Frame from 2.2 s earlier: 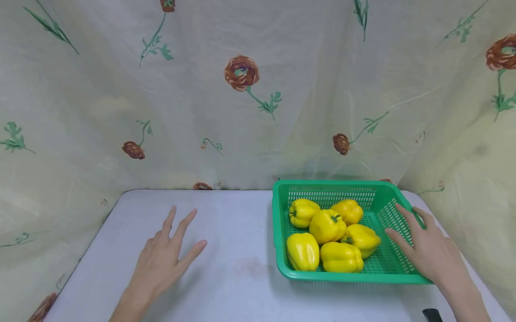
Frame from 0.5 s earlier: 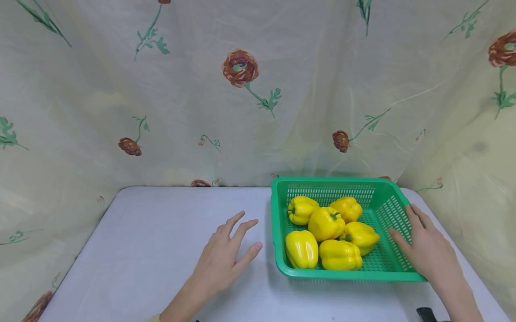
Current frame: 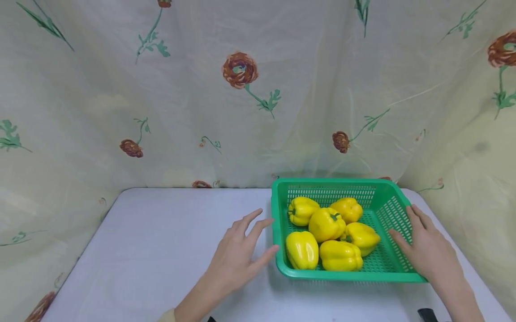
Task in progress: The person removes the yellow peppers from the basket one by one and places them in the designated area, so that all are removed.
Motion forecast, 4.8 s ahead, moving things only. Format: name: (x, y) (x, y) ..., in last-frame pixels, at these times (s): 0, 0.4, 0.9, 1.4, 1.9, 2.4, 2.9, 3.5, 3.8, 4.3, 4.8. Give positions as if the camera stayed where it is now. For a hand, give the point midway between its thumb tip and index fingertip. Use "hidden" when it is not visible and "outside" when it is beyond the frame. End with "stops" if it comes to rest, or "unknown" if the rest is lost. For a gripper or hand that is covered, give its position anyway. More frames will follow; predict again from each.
yellow bell pepper: (302, 250) (302, 250) (302, 250) (302, 250) (302, 250) (302, 250) (303, 250) (305, 250) (305, 249) (306, 244) (305, 235)
left hand: (281, 227) (297, 228) (309, 236) (318, 243) (318, 245) (316, 246) (315, 246) (315, 248) (314, 245) (316, 246) (314, 237)

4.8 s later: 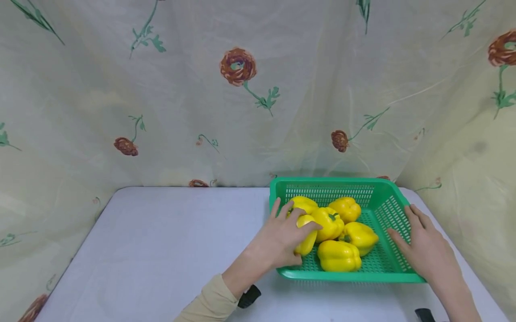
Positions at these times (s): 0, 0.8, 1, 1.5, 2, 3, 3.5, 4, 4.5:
yellow bell pepper: (303, 235) (293, 214) (289, 209) (274, 201) (264, 198) (255, 205) (253, 211) stops
left hand: (313, 237) (304, 215) (301, 212) (286, 202) (278, 199) (266, 202) (264, 207) stops

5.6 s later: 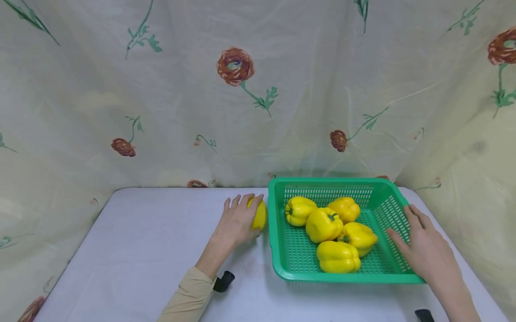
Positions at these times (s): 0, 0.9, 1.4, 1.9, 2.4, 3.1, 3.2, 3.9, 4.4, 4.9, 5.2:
left hand: (267, 209) (271, 205) (273, 199) (284, 200) (296, 207) (308, 215) (311, 217) (324, 226) stops

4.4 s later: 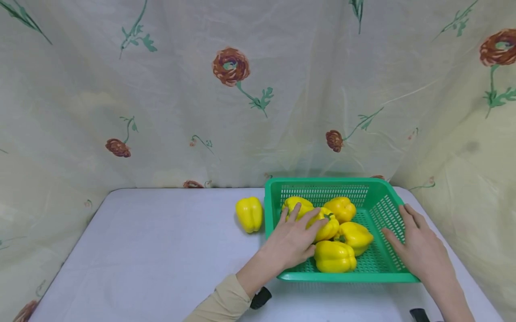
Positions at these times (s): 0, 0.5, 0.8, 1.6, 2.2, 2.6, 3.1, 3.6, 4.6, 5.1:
yellow bell pepper: (321, 224) (320, 225) (318, 225) (313, 227) (316, 227) (315, 227) (312, 226) (308, 219) (288, 202) (270, 196)
left hand: (322, 227) (320, 226) (320, 225) (316, 226) (320, 229) (320, 228) (318, 225) (318, 220) (294, 205) (279, 197)

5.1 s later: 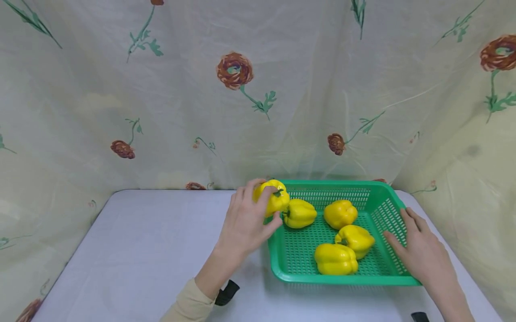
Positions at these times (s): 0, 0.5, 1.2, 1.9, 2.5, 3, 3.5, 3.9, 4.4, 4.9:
yellow bell pepper: (272, 198) (259, 198) (236, 200) (222, 208) (221, 219) (222, 219) stops
left hand: (281, 199) (270, 195) (250, 191) (237, 195) (236, 201) (237, 204) (238, 213) (239, 214) (242, 214) (253, 211)

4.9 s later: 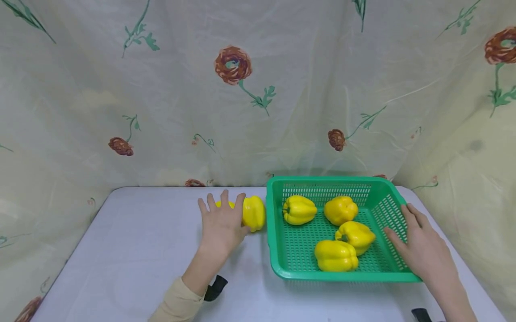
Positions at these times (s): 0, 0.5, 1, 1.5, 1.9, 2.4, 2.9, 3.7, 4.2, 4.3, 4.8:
left hand: (253, 208) (271, 210) (286, 217) (301, 226) (310, 232) (320, 235) (328, 237) (334, 243) stops

